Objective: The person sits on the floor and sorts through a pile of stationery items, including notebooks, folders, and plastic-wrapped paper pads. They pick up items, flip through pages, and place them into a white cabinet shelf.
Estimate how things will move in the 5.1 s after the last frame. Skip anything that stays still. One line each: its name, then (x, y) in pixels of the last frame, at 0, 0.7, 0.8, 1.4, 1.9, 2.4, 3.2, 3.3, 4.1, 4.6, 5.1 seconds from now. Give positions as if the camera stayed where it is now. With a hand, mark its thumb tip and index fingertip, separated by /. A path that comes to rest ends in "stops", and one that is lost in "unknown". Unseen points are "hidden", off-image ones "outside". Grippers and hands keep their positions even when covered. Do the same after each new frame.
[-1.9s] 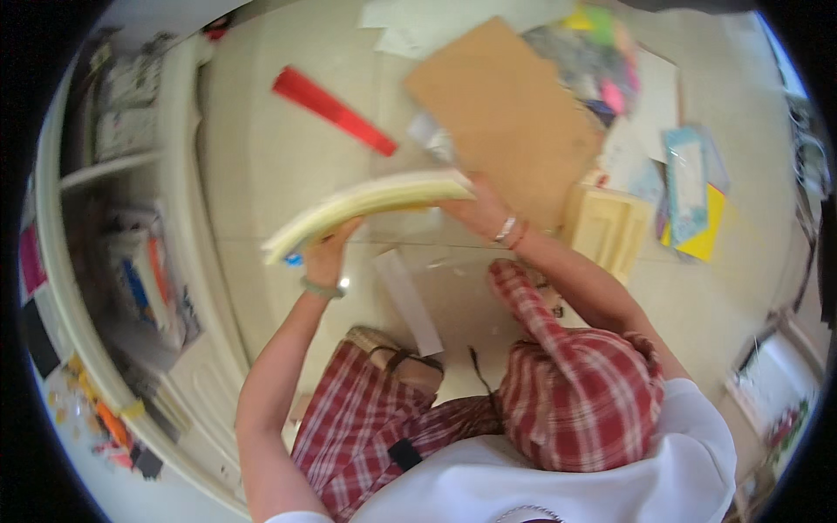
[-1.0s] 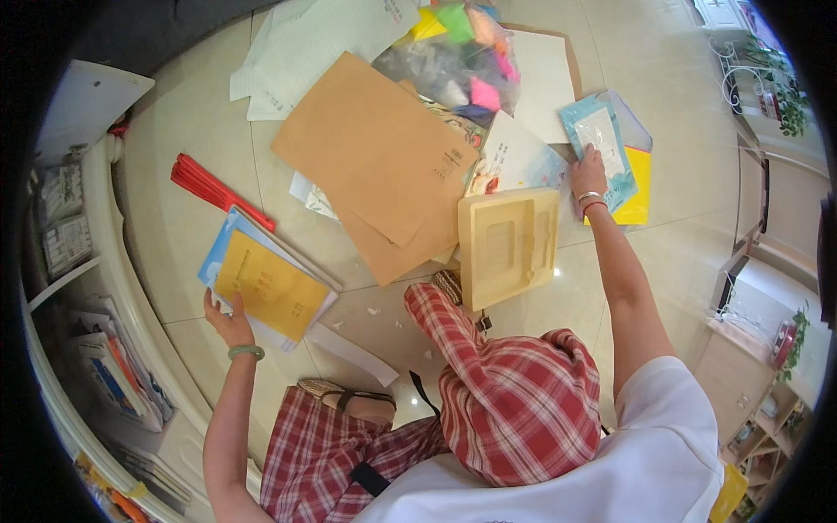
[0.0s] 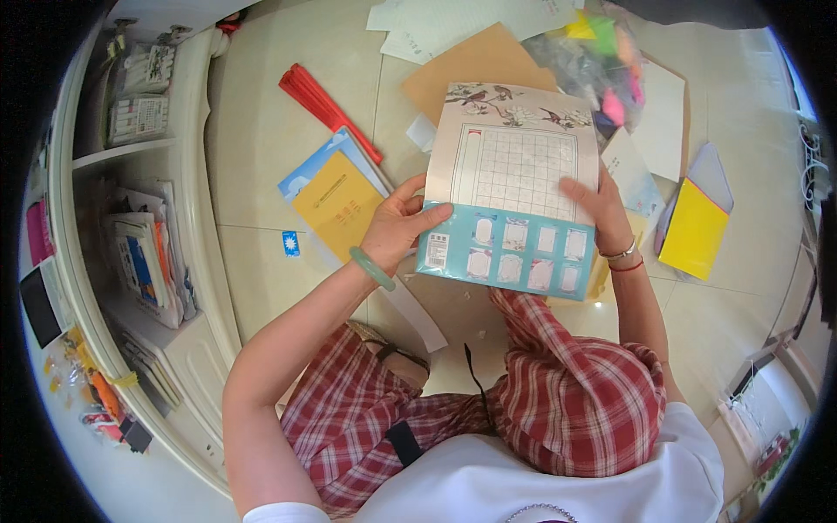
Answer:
light blue plastic-wrapped A4 calligraphy paper pack: (511, 190) (473, 163) (471, 181) (455, 158) (456, 145) (444, 152) (436, 192) (417, 211) (204, 270) (218, 320) (381, 238)
left hand: (448, 210)/(441, 178) (410, 154)/(433, 150) (422, 197)/(424, 174) (415, 211)/(412, 177) (411, 209)/(408, 169) (406, 197)/(404, 171) (396, 217)/(402, 194) (373, 218)/(385, 196) (234, 314)/(239, 287) (271, 303)/(276, 276) (366, 259)/(369, 237)
right hand: (570, 176)/(566, 153) (561, 180)/(537, 180) (565, 173)/(543, 156) (528, 227)/(528, 210) (517, 231)/(512, 213) (518, 231)/(511, 213) (547, 150)/(534, 130) (536, 175)/(518, 157) (321, 205)/(319, 191) (206, 176)/(226, 183) (449, 228)/(448, 192)

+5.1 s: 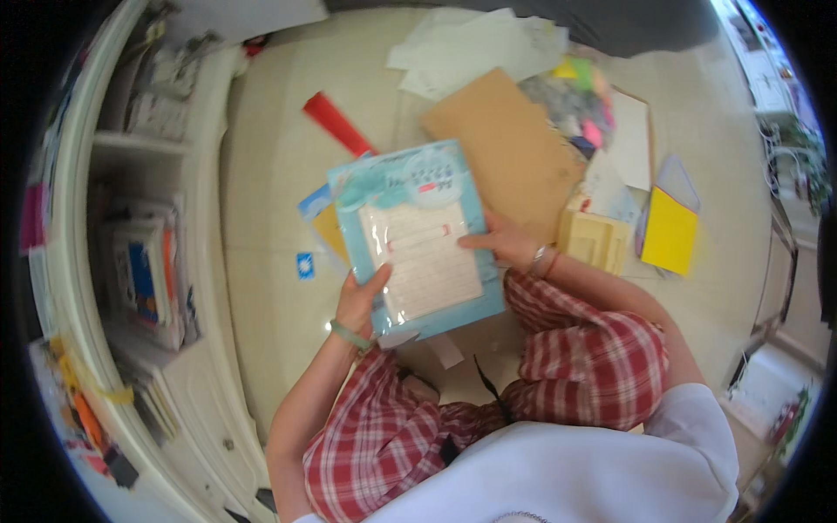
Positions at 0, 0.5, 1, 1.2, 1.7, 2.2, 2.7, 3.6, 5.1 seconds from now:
light blue plastic-wrapped A4 calligraphy paper pack: (416, 239) (422, 212) (419, 214) (417, 211) (411, 216) (353, 225) (355, 196) (438, 200) (431, 205)
plastic-wrapped pack of yellow and coloured paper: (670, 233) (670, 233) (673, 239) (673, 235) (645, 135) (441, 191) (467, 167) (443, 115) (494, 186)
left hand: (391, 268)/(389, 253) (396, 229)/(384, 217) (391, 233)/(385, 224) (389, 234)/(382, 225) (387, 234)/(379, 227) (350, 228)/(350, 225) (300, 207)/(307, 192) (408, 219)/(405, 214) (402, 238)/(376, 214)
right hand: (462, 240)/(456, 214) (528, 185)/(518, 178) (639, 247)/(659, 243) (645, 252)/(657, 240) (647, 218)/(648, 197) (504, 259)/(481, 244) (507, 259)/(487, 246) (513, 214)/(513, 196) (509, 194)/(496, 193)

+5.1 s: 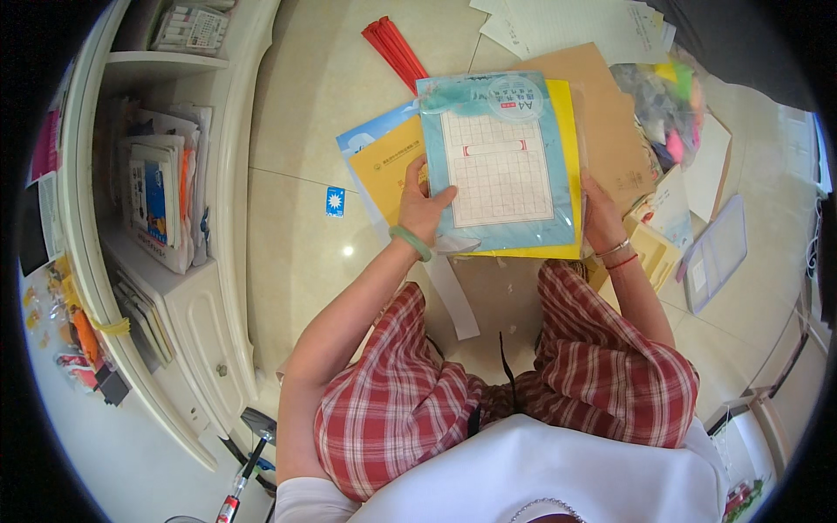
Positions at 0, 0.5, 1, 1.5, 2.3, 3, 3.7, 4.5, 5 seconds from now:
light blue plastic-wrapped A4 calligraphy paper pack: (494, 162) (496, 165) (469, 186) (476, 118) (374, 180) (323, 212) (331, 219) (152, 212) (154, 215)
plastic-wrapped pack of yellow and coloured paper: (568, 163) (583, 91) (513, 263) (459, 41) (424, 56) (363, 129) (369, 164) (175, 216) (168, 206)
left hand: (456, 189)/(432, 156) (426, 170)/(425, 123) (415, 153)/(430, 104) (387, 128)/(364, 76) (270, 166)/(310, 150) (298, 213)/(304, 200) (342, 244)/(340, 229) (142, 255)/(147, 239) (169, 262)/(174, 249)
right hand: (579, 176)/(564, 169) (620, 174)/(594, 166) (584, 176)/(559, 152) (564, 157)/(557, 120) (510, 106)/(496, 100) (425, 216)/(421, 199) (438, 197)/(435, 178) (160, 139)/(163, 126) (158, 145)/(155, 133)

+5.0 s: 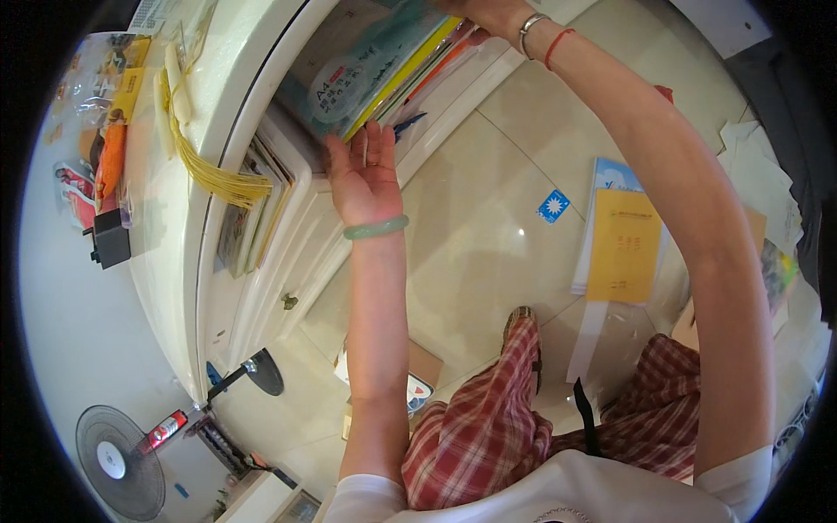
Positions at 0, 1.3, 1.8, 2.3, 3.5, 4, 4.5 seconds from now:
light blue plastic-wrapped A4 calligraphy paper pack: (360, 68) (372, 56) (373, 51) (377, 30) stops
plastic-wrapped pack of yellow and coloured paper: (403, 75) (427, 66) (417, 71) (409, 61) stops
clear bag of colourful clay packets: (777, 272) (777, 272) (777, 272) (777, 272) (772, 285) (766, 301) (770, 296)
left hand: (329, 138)/(335, 127) (350, 152)/(355, 133) (354, 159)/(357, 141) (566, 230)/(547, 209) (699, 308)/(710, 300) (695, 310)/(703, 302) (693, 316)/(697, 305)
right hand: (442, 1)/outside outside/(480, 6) (451, 1)/(469, 4) (664, 291)/(666, 279) (762, 273)/(772, 269) (761, 337)/(765, 328) (749, 354)/(746, 356)

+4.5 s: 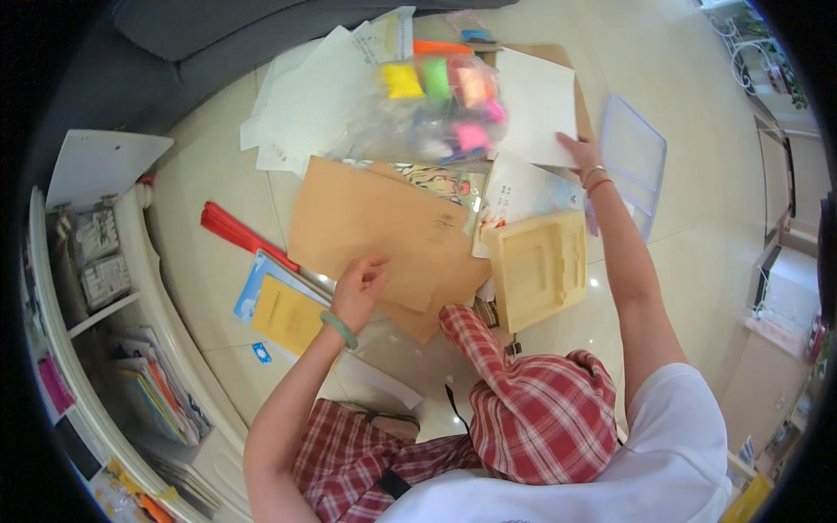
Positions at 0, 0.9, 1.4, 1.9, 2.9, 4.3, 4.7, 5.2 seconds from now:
plain white notebook: (538, 107) (387, 207) (356, 219) (358, 243) (356, 269) (379, 295) (378, 279) (377, 286)
brown kraft notebook with dark triangular print: hidden (433, 85) (345, 96) (361, 139) stops
yellow notebook with cartoon tiger: hidden (537, 109) (537, 109) (537, 109) (537, 109) (537, 109) (547, 104) (554, 106)
left hand: (382, 274)/(382, 258) (302, 220)/(353, 210) (331, 258)/(307, 228) (324, 252)/(307, 224) (388, 338)/(387, 296) (381, 370)/(397, 343) (399, 345)/(412, 324) (403, 355)/(409, 331)
right hand: (557, 133)/(566, 133) (459, 220)/(458, 211) (418, 261)/(410, 206) (418, 265)/(409, 228) (392, 258)/(386, 251) (412, 270)/(407, 263) (530, 136)/(554, 115) (570, 144)/(571, 142)

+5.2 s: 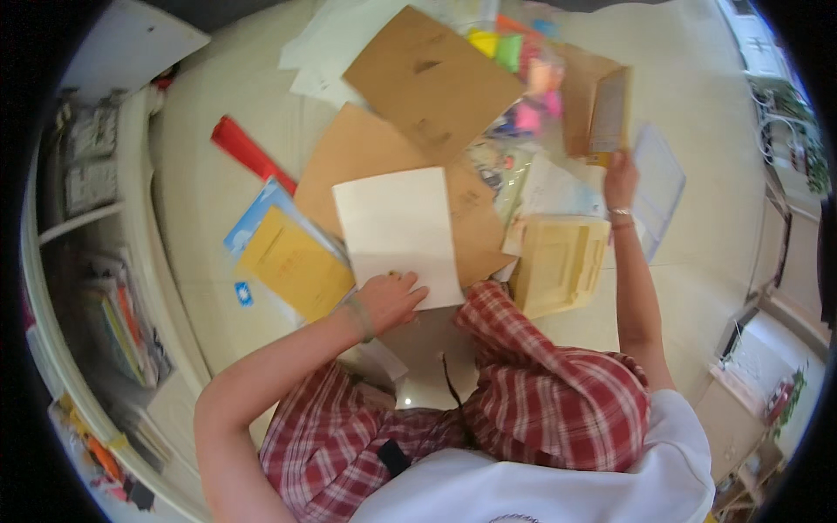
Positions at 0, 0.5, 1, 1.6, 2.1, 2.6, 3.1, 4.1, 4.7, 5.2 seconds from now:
plain white notebook: (398, 238) (369, 318) (369, 318) (369, 318) (369, 318) (369, 318) (369, 318) (327, 219) (327, 249) (355, 224)
yellow notebook with cartoon tiger: (611, 115) (371, 202) (374, 219) (332, 212) (367, 236) (365, 235) (450, 188) (463, 193) (413, 203) (419, 186)
left hand: (409, 316)/(421, 292) (392, 235)/(371, 202) (374, 231)/(343, 190) (386, 225)/(363, 207) (336, 233)/(356, 229) (337, 240)/(358, 237) (341, 242)/(327, 235) (293, 230)/(295, 224) (303, 270)/(299, 255) (287, 270)/(274, 268)
right hand: (614, 153)/(614, 152) (424, 271)/(417, 226) (419, 250)/(418, 217) (396, 260)/(394, 204) (472, 192)/(411, 204) (476, 194)/(413, 207) (493, 209)/(487, 185) (501, 201)/(496, 184) (410, 243)/(405, 210) (403, 216)/(403, 200)

